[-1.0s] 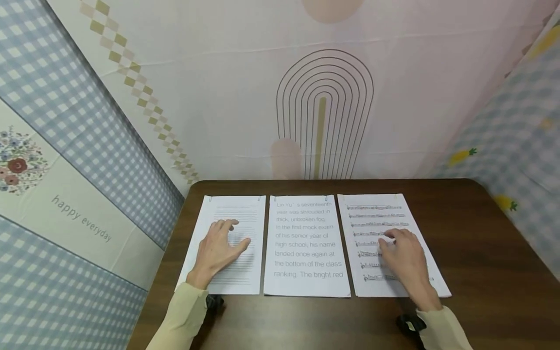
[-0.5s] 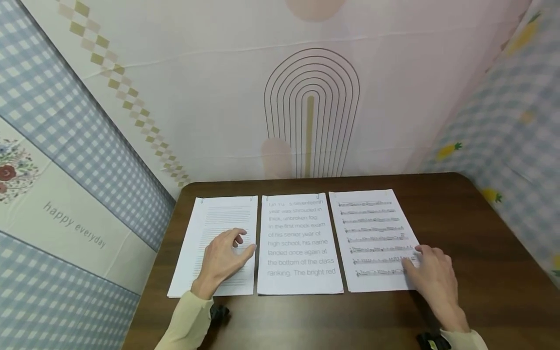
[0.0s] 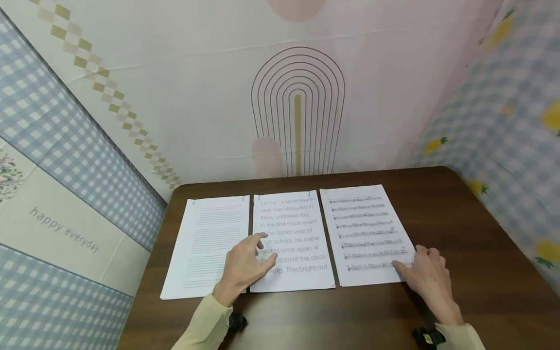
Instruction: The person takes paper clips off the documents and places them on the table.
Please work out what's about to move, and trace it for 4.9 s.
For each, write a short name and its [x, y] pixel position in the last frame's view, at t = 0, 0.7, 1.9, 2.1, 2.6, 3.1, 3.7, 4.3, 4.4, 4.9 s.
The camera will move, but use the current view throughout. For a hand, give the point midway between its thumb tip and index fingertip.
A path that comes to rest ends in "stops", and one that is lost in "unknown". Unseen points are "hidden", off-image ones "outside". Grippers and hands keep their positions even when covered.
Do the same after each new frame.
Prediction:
stack of sheet music: [370, 232] [371, 232] [369, 234] [369, 234] [362, 232] [370, 232] [375, 230] [352, 240] [348, 242] [329, 249]
left hand: [274, 245] [303, 250] [307, 255] [307, 255] [310, 257] [315, 255] [332, 235] [328, 240] [324, 241] [300, 245]
right hand: [409, 256] [406, 260] [407, 253] [404, 252] [403, 257] [418, 251] [428, 259] [400, 266] [397, 267] [370, 265]

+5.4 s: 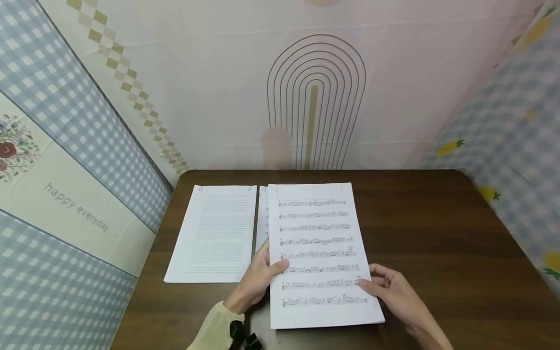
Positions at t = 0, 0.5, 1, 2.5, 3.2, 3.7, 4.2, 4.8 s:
stack of sheet music: [318, 252] [314, 259] [311, 270] [315, 276] [323, 283] stops
yellow paper clip: [344, 187] [344, 187] [344, 187] hidden [360, 216] [364, 218] [370, 215] [403, 220]
left hand: [290, 246] [288, 251] [286, 256] [295, 264] [301, 273] [305, 275] [306, 277] [302, 273]
right hand: [357, 278] [350, 272] [342, 264] [346, 213] [354, 221] [358, 222] [369, 217] [402, 221]

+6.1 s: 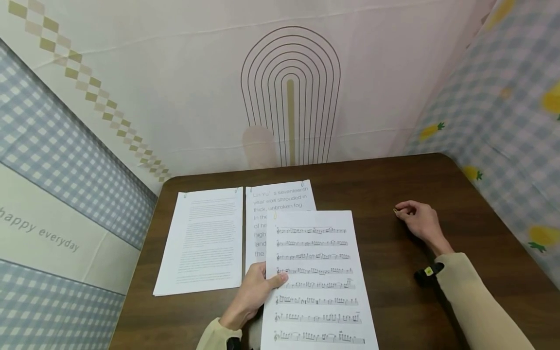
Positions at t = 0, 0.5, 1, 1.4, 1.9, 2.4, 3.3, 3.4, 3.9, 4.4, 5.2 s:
stack of sheet music: [315, 280] [316, 281] [318, 284] [319, 287] [321, 287] [320, 288] [321, 291] [322, 292] [317, 289] stops
yellow paper clip: [275, 215] [275, 215] [275, 215] [275, 215] [275, 215] [277, 219] [283, 213] [284, 212] [310, 202] [356, 196] [402, 203]
right hand: [397, 209] [394, 201] [322, 206] [288, 216] [284, 219] [283, 218] [288, 213] [288, 211] [313, 203] [357, 197] [401, 202]

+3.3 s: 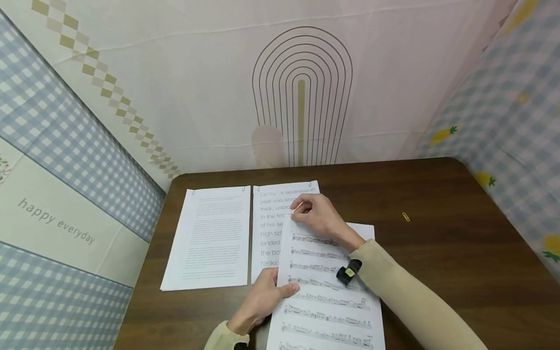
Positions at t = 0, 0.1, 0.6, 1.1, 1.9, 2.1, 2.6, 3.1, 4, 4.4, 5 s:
stack of sheet music: [327, 293] [328, 293] [323, 290] [325, 290] [323, 288] [323, 288] [322, 287] [322, 284] [342, 247] [353, 235] [371, 223]
yellow paper clip: [293, 212] [293, 211] [320, 202] [365, 197] [411, 207] [412, 209] [411, 212] stops
left hand: [304, 280] [305, 281] [300, 281] [301, 281] [299, 279] [299, 278] [299, 278] [299, 275] [316, 238] [326, 228] [323, 229]
right hand: [295, 213] [296, 211] [320, 204] [365, 199] [410, 206] [412, 208] [410, 211] [412, 211] [376, 251] [387, 255] [405, 240]

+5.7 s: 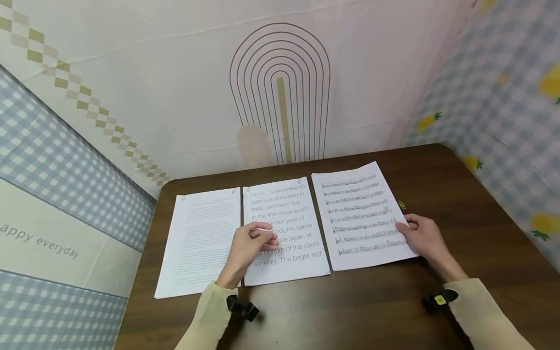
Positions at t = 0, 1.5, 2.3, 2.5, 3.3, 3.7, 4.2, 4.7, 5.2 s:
large-print text document: [283, 228] [283, 228] [283, 228] [283, 228] [267, 236] [264, 236] [253, 243] [259, 259] [253, 259]
blue paper clip: [299, 181] [299, 181] [299, 181] [299, 181] [299, 181] [299, 181] [299, 181] [299, 181] [308, 194]
left hand: [275, 231] [263, 239] [250, 235] [251, 235] [250, 234] [252, 241] [249, 249] [256, 263] [258, 271]
right hand: [398, 221] [400, 227] [325, 244] [307, 254] [309, 263] [307, 259] [319, 230] [328, 190] [321, 192]

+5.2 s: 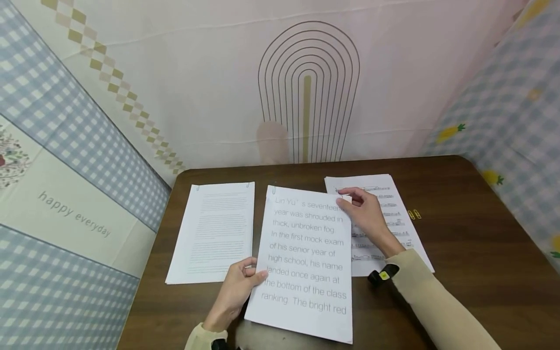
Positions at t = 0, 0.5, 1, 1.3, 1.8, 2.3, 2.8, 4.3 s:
blue paper clip: [341, 197] [342, 199] [345, 200] [343, 200] [353, 194] [404, 197] [423, 207] [420, 213]
right hand: [339, 196] [340, 197] [344, 199] [344, 199] [357, 193] [407, 196] [426, 205] [420, 192]

